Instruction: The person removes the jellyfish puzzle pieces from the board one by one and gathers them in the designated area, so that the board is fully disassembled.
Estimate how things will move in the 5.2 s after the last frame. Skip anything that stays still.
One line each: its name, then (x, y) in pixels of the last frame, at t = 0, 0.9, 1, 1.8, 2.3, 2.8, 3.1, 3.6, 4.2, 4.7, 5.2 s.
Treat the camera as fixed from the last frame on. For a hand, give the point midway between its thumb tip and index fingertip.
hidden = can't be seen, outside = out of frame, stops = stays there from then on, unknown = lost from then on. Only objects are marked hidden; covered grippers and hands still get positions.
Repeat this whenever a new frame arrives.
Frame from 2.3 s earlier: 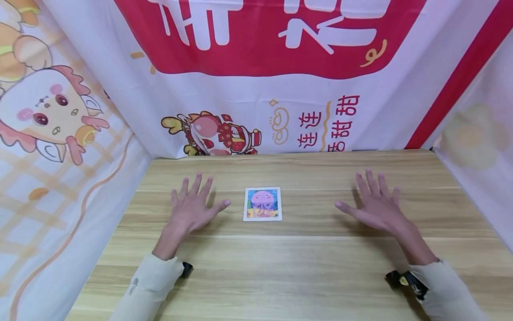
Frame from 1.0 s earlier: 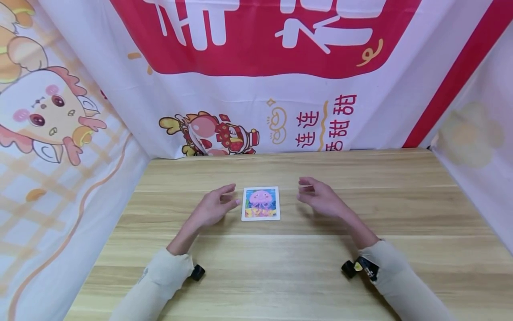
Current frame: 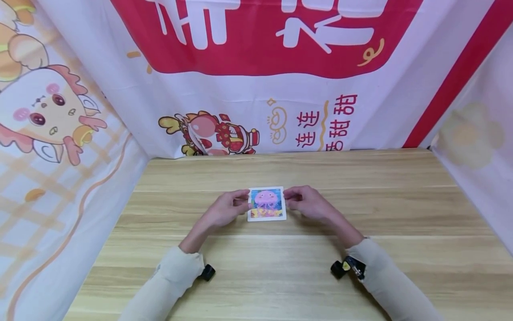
white square puzzle board: (267, 203) (286, 206) stops
light blue corner puzzle piece: (256, 194) (256, 194) (256, 194) (256, 194) (256, 194) (274, 196) (274, 196) (274, 196) (273, 195) (276, 194) (286, 192)
left hand: (247, 197) (268, 201) (268, 201) (269, 214) (269, 221) stops
right hand: (281, 199) (299, 200) (298, 198) (276, 195) (272, 196) (270, 196) (271, 197) (271, 197) (270, 191) (272, 189) (282, 185)

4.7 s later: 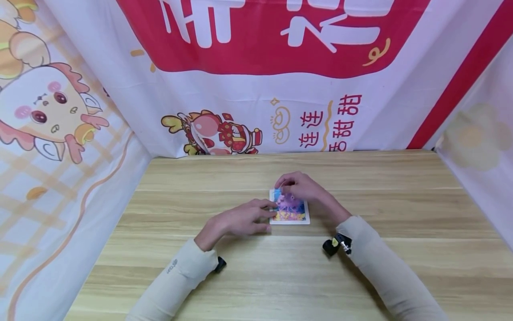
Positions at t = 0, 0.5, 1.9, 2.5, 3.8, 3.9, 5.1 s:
light blue corner puzzle piece: (279, 194) (289, 192) (315, 192) stops
right hand: (275, 189) (285, 185) (310, 186) (312, 187) (304, 187) (300, 187) (287, 194)

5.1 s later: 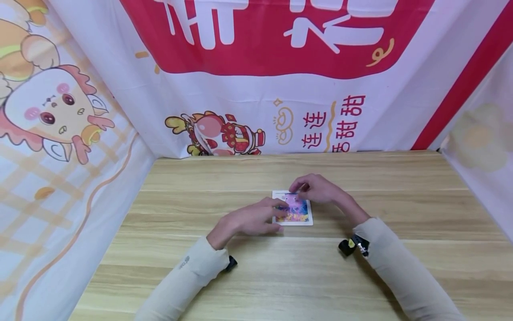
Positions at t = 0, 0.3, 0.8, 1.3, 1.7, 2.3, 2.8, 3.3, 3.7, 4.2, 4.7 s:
pink jellyfish-face puzzle piece: (292, 198) (292, 198) (291, 198) (291, 197) (290, 197) (291, 197) (295, 196) (303, 196) (311, 195) (321, 194) (329, 194)
right hand: (290, 194) (287, 196) (286, 197) (286, 197) (286, 193) (287, 190) (291, 189) (298, 190) (305, 189) (315, 188) (323, 188)

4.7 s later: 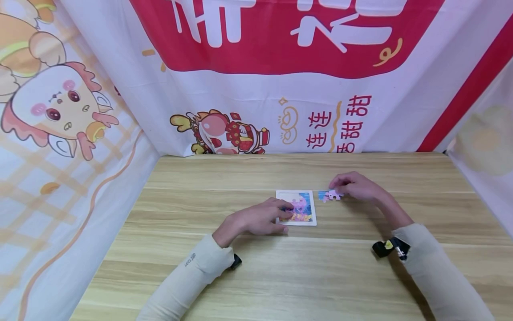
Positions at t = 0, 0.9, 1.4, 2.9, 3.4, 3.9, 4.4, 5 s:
right hand: (328, 188) (332, 190) (331, 190) (319, 187) (307, 189) (302, 192) (300, 197) (300, 197)

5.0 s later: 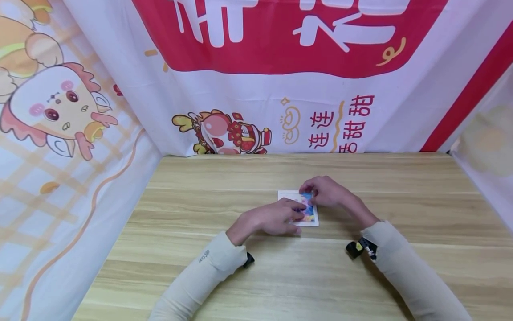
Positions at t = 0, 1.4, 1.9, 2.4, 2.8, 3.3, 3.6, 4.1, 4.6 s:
blue and pink corner puzzle piece: (307, 197) (310, 195) (317, 196) (325, 196) (335, 197) (349, 197) (354, 196) stops
right hand: (301, 197) (305, 190) (311, 191) (319, 191) (328, 190) (342, 190) (347, 191) stops

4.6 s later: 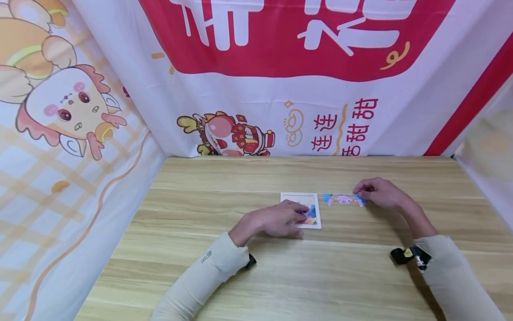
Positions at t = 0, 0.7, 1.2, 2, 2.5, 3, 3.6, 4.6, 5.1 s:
green and purple edge puzzle piece: hidden hidden (289, 209) (289, 209) (289, 209) (288, 209) (289, 207) (307, 206) (315, 205)
left hand: (302, 225) (299, 225) (286, 229) (280, 234) stops
right hand: (352, 193) (336, 191) (317, 196) (291, 204) (285, 208) (286, 208) (284, 203) (303, 202) (310, 201)

